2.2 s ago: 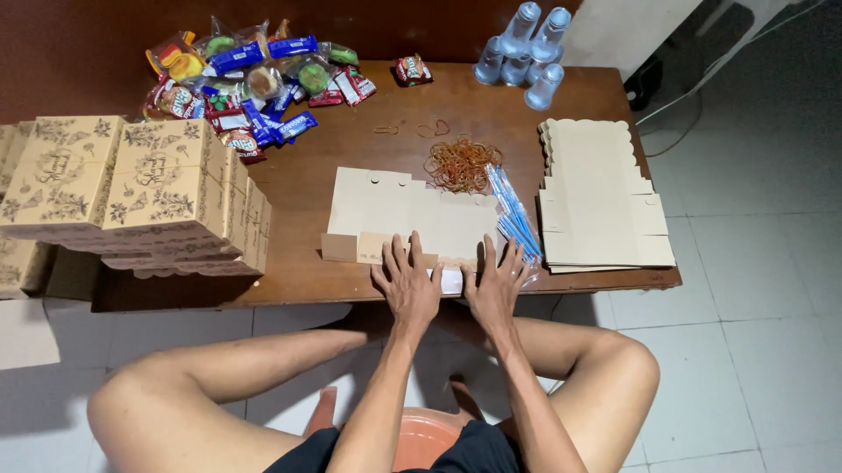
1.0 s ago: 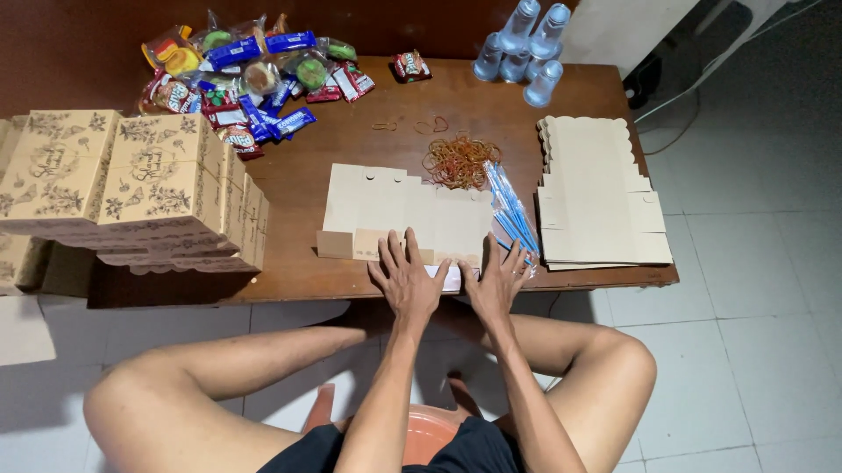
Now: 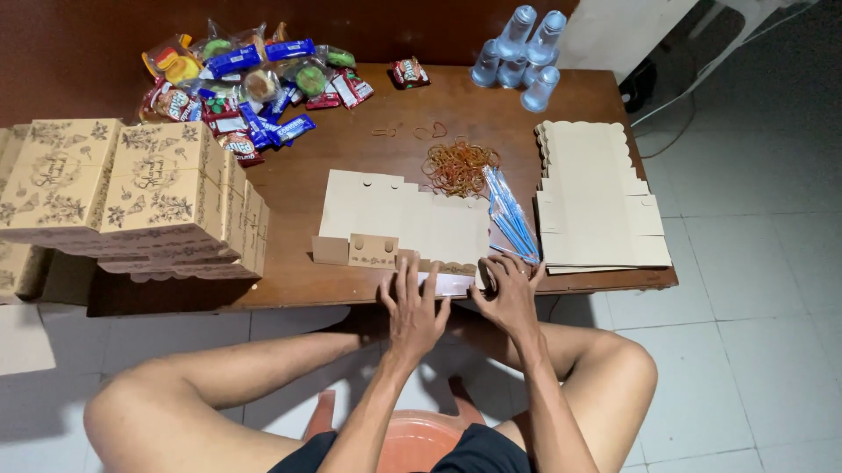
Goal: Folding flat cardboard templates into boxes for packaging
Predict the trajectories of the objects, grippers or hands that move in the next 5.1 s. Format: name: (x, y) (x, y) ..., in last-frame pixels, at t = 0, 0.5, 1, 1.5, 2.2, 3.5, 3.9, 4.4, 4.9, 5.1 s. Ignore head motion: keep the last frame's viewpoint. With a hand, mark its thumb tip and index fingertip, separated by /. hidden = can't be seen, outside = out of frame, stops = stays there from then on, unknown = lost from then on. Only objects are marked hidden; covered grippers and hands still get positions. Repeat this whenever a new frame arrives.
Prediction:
flat cardboard box template: (401, 223) (390, 220) (388, 223) (388, 224) (382, 227) (396, 255) (396, 275) (380, 275) (431, 230) (434, 204)
left hand: (447, 297)/(437, 264) (450, 304)/(440, 269) (465, 310)/(454, 270) (461, 309)/(455, 276) (449, 314)/(453, 275) (378, 304)/(335, 260) (347, 319)/(345, 268) (258, 295)/(299, 267) (316, 230)/(321, 233) (335, 197)/(329, 219)
right hand: (473, 290)/(480, 264) (458, 290)/(455, 267) (461, 268)/(465, 254) (464, 273)/(461, 247) (456, 272)/(454, 252) (457, 308)/(459, 257) (457, 285)/(454, 246) (471, 261)/(465, 247) (491, 201)/(486, 198) (490, 171)/(479, 171)

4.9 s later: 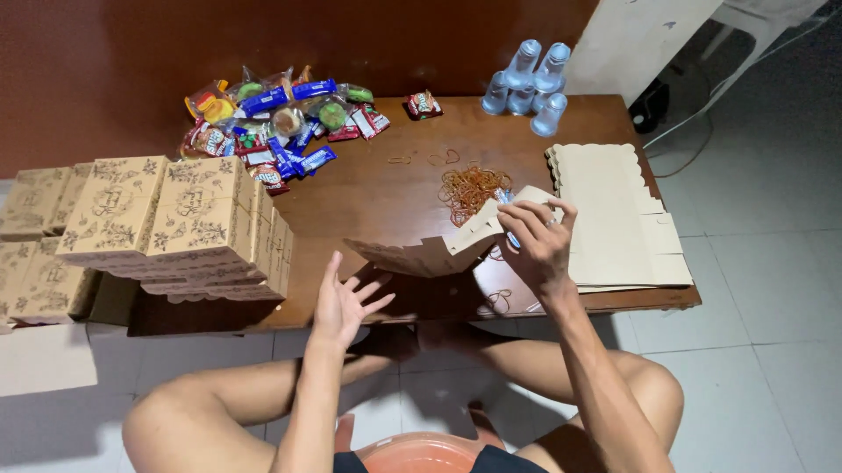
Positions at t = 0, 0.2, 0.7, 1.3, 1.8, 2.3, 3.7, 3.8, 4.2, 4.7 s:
flat cardboard box template: (445, 250) (447, 225) (448, 257) (447, 260) (450, 263) stops
left hand: (337, 251)/(342, 255) (355, 220)/(350, 242) (370, 277)/(346, 251) (371, 305)/(369, 273) (376, 301)/(370, 277) (374, 278)/(373, 277) (383, 286)/(375, 283) (383, 287)/(375, 284) (393, 282)/(376, 280) (377, 285)/(374, 281)
right hand: (502, 221)/(496, 219) (500, 193)/(489, 193) (502, 281)/(497, 281) (418, 303)/(415, 279) (389, 298)/(388, 283) (390, 281)/(390, 275) (415, 278)/(421, 249) (417, 278)/(422, 249) (407, 279)/(420, 243) (426, 282)/(426, 236)

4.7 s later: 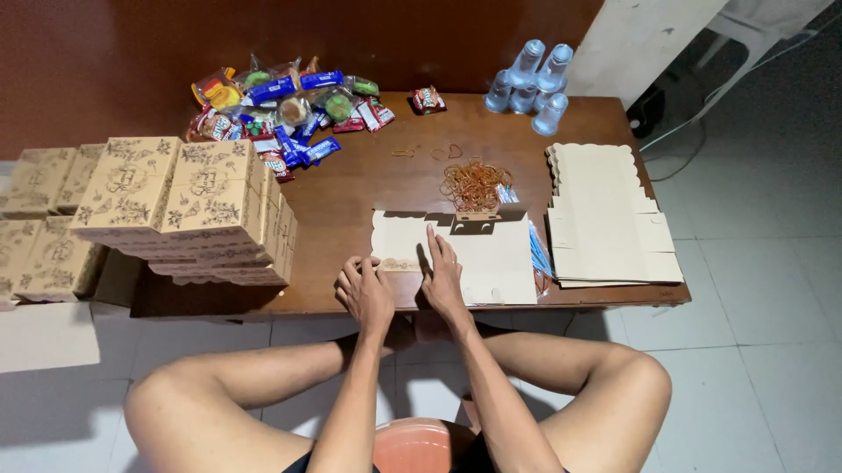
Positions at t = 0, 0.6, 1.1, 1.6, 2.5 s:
left hand: (379, 273)/(376, 269) (398, 268)/(374, 263) (389, 267)/(377, 253) (389, 278)/(387, 275) (439, 319)/(433, 299)
right hand: (427, 272)/(429, 226) (415, 267)/(419, 233) (413, 278)/(414, 259) (414, 276)/(415, 271) (437, 300)/(437, 268)

